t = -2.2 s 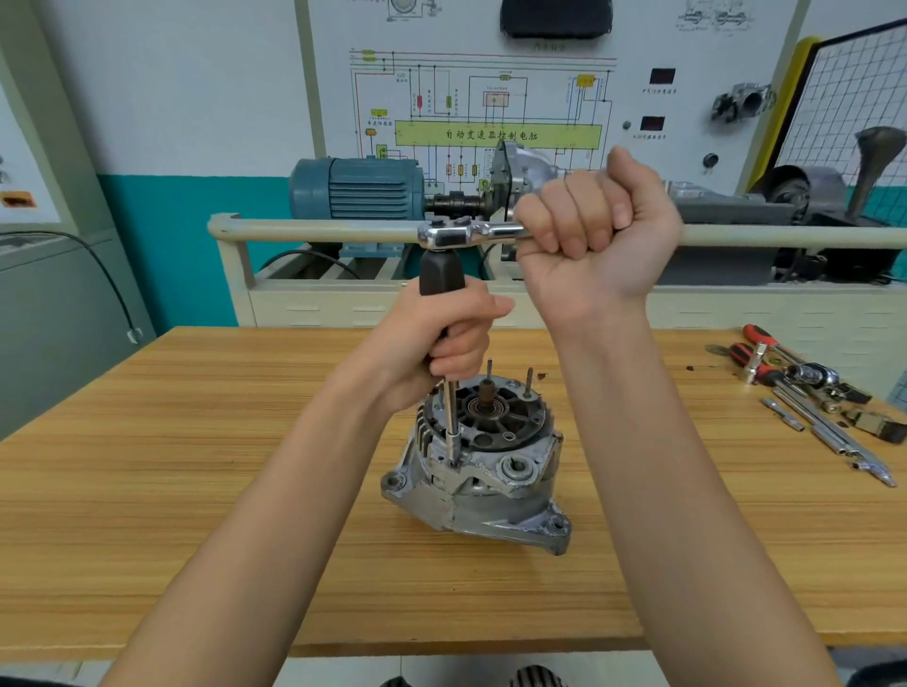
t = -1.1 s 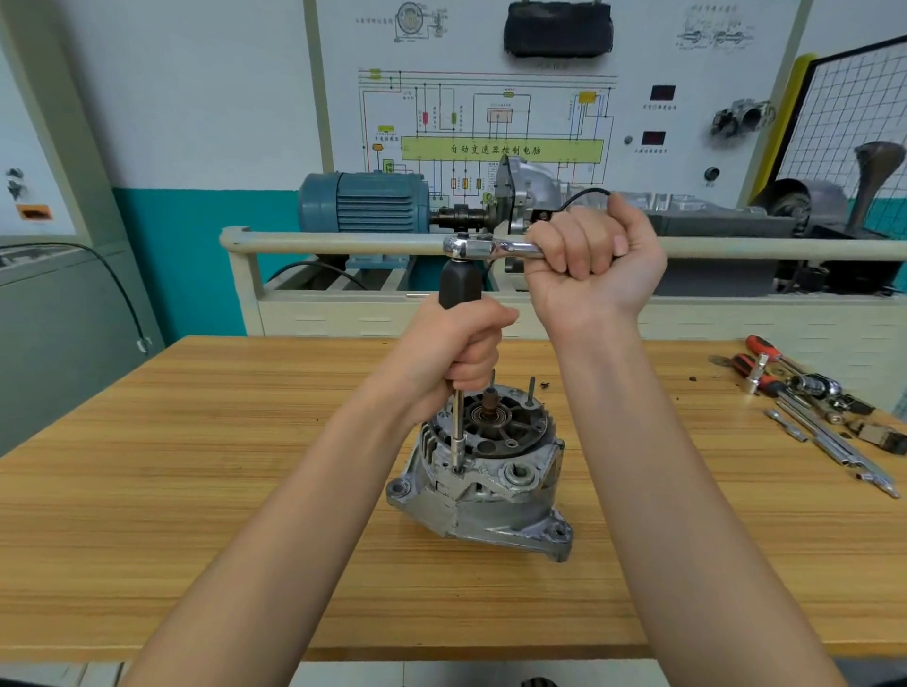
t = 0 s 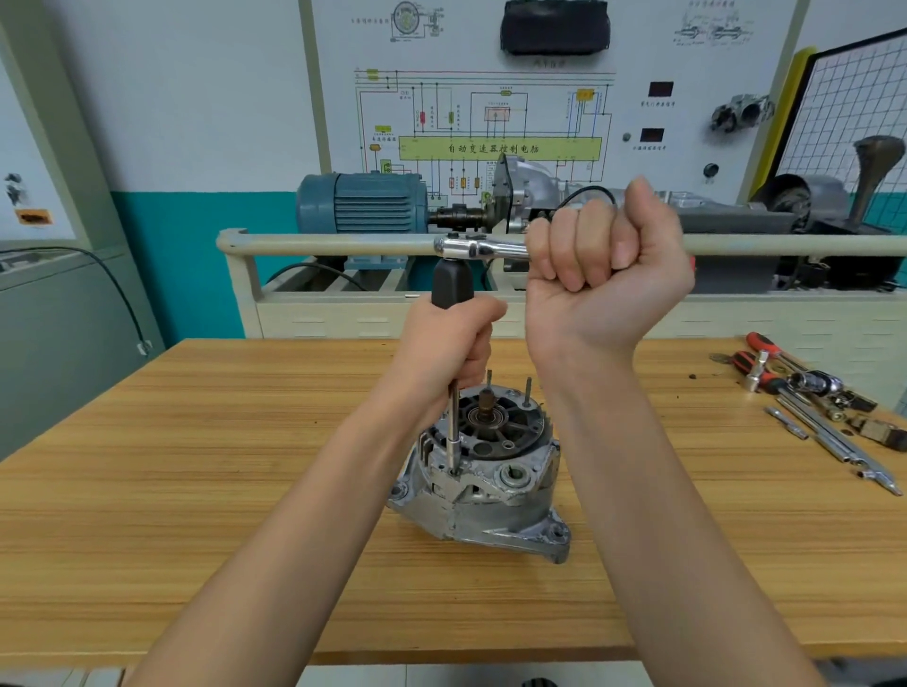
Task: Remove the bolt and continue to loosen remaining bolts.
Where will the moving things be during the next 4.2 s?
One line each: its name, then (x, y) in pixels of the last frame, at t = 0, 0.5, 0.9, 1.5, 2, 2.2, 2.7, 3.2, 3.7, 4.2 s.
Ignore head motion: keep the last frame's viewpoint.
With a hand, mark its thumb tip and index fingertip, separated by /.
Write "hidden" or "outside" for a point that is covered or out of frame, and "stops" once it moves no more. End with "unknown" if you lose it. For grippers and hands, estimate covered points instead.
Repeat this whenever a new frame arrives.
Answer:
left hand: (498, 314)/(463, 328) (516, 319)/(470, 337) (509, 306)/(456, 332) (508, 318)/(467, 332) (485, 311)/(463, 318) (482, 310)/(462, 316) (523, 305)/(460, 328) (481, 302)/(457, 306) (520, 311)/(456, 326) (479, 303)/(454, 311)
right hand: (606, 183)/(622, 267) (608, 184)/(632, 253) (608, 190)/(635, 255) (588, 173)/(620, 240) (597, 176)/(612, 263) (587, 172)/(602, 236) (569, 190)/(597, 245) (563, 170)/(579, 226) (590, 198)/(613, 253) (558, 165)/(572, 226)

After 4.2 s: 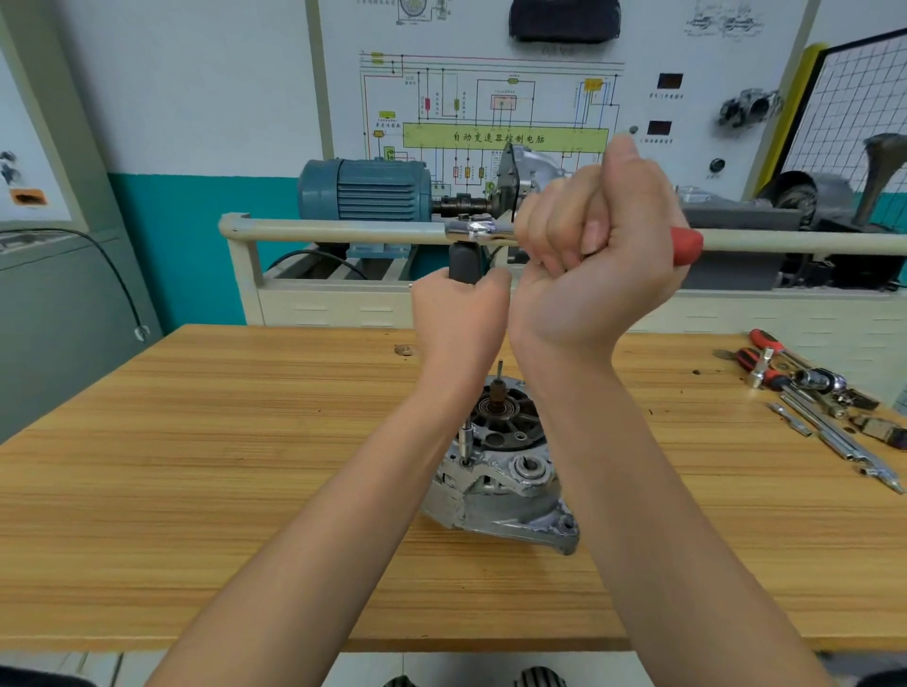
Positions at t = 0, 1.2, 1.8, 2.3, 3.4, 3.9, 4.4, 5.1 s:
ratchet wrench with black-grip socket extension: (469, 231) (470, 232) (469, 232) (468, 232) (458, 236) (487, 228) (482, 233) (472, 232)
left hand: (495, 293)/(471, 300) (525, 298)/(484, 310) unknown
right hand: (594, 148)/(610, 211) (631, 156)/(649, 238) unknown

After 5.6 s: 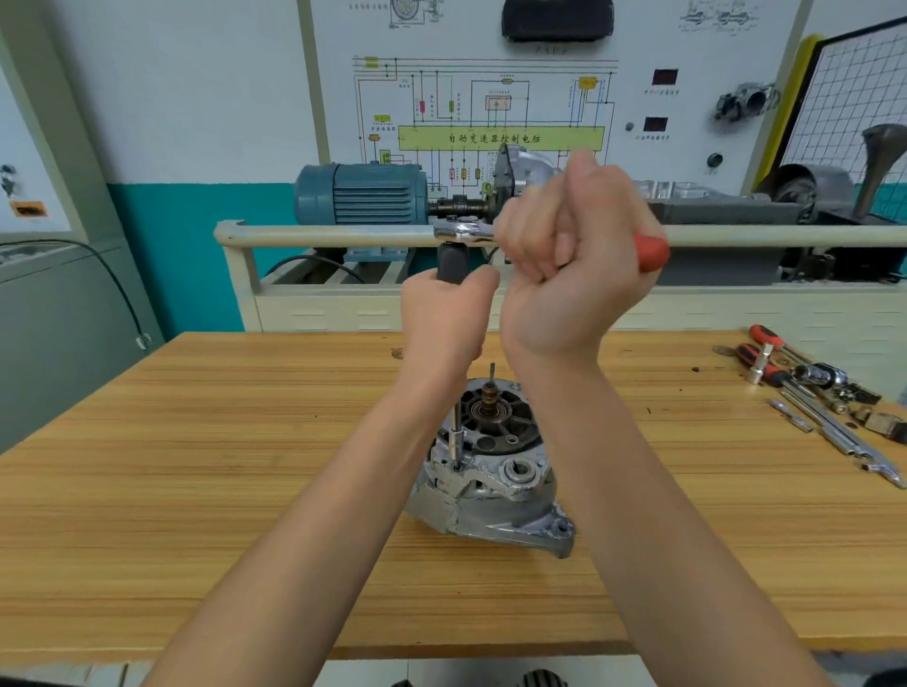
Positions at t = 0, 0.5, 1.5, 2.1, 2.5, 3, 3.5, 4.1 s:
left hand: (486, 288)/(459, 299) (516, 292)/(462, 317) (496, 278)/(457, 287) (529, 295)/(471, 311) (491, 287)/(462, 294) (507, 285)/(457, 303) (510, 296)/(467, 305) (487, 284)/(456, 292)
right hand: (554, 161)/(574, 240) (591, 175)/(620, 238) (598, 169)/(625, 244) (614, 185)/(635, 248) (566, 169)/(590, 239) (607, 171)/(631, 244) (607, 155)/(626, 249) (551, 176)/(575, 234)

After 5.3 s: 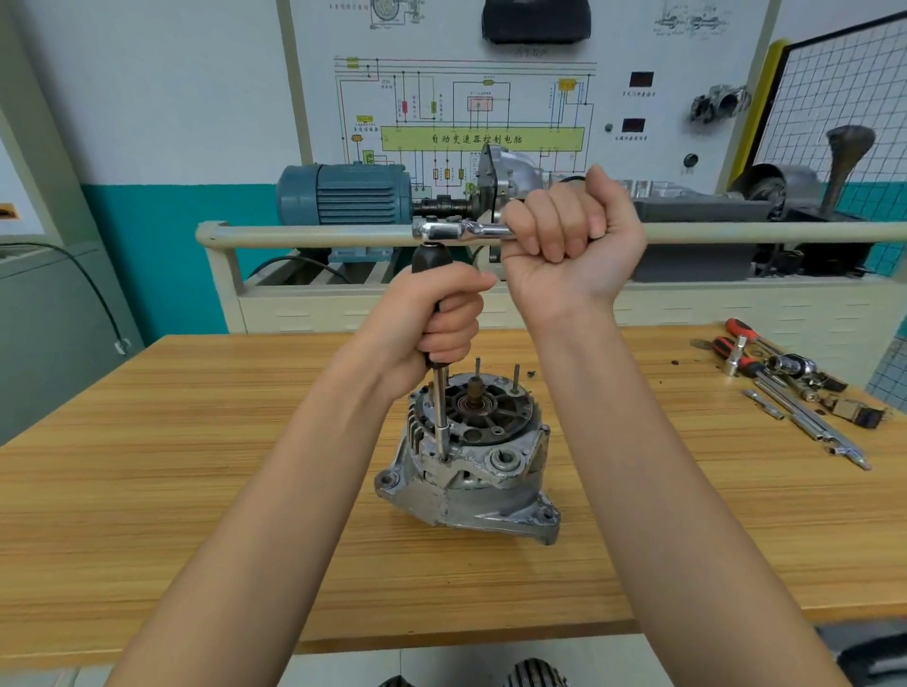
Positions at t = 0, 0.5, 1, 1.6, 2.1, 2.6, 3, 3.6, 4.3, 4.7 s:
left hand: (497, 284)/(441, 307) (478, 291)/(443, 298) (491, 283)/(461, 293) (504, 286)/(452, 307) (476, 283)/(454, 292) (484, 286)/(443, 297) (499, 295)/(450, 301) (478, 294)/(453, 295) (473, 288)/(447, 295) (496, 299)/(441, 319)
right hand: (576, 171)/(603, 237) (551, 163)/(567, 257) (599, 178)/(620, 250) (585, 178)/(608, 241) (538, 179)/(560, 253) (576, 170)/(594, 246) (581, 161)/(602, 239) (564, 172)/(584, 240) (540, 172)/(563, 229) (580, 168)/(602, 237)

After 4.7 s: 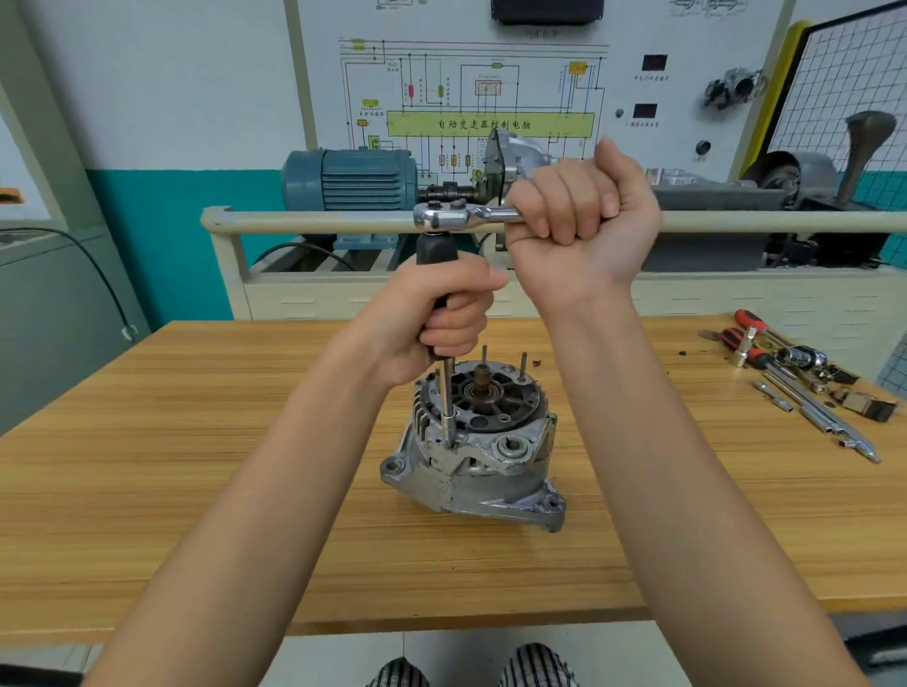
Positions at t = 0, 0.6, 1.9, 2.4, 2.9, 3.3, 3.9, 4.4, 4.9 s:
left hand: (505, 284)/(450, 303) (500, 278)/(454, 292) (476, 271)/(450, 279) (497, 275)/(448, 294) (494, 279)/(444, 295) (474, 265)/(451, 275) (499, 271)/(447, 295) (498, 278)/(455, 296) (475, 268)/(452, 278)
right hand: (595, 148)/(616, 219) (589, 135)/(613, 222) (551, 140)/(578, 204) (587, 144)/(612, 221) (588, 137)/(610, 217) (575, 141)/(596, 234) (594, 155)/(621, 228) (601, 141)/(617, 236) (584, 143)/(609, 223)

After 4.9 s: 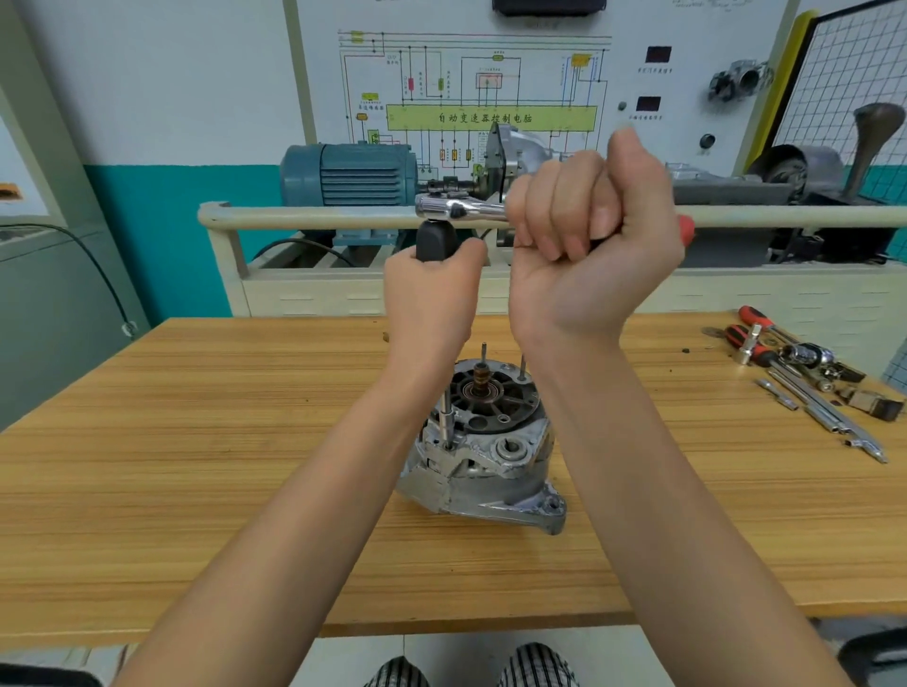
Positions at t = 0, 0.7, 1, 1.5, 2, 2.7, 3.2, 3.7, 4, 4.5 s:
left hand: (474, 265)/(449, 275) (482, 269)/(450, 283) (502, 280)/(458, 293) (481, 262)/(451, 274) (500, 275)/(455, 295) (500, 272)/(454, 289) (484, 265)/(455, 273) (503, 276)/(459, 285) (490, 275)/(458, 278) (482, 267)/(453, 276)
right hand: (587, 134)/(613, 218) (593, 137)/(609, 230) (596, 129)/(618, 227) (575, 138)/(594, 217) (600, 143)/(626, 219) (599, 130)/(625, 214) (575, 146)/(599, 209) (601, 147)/(631, 221) (585, 146)/(613, 212) (596, 143)/(621, 227)

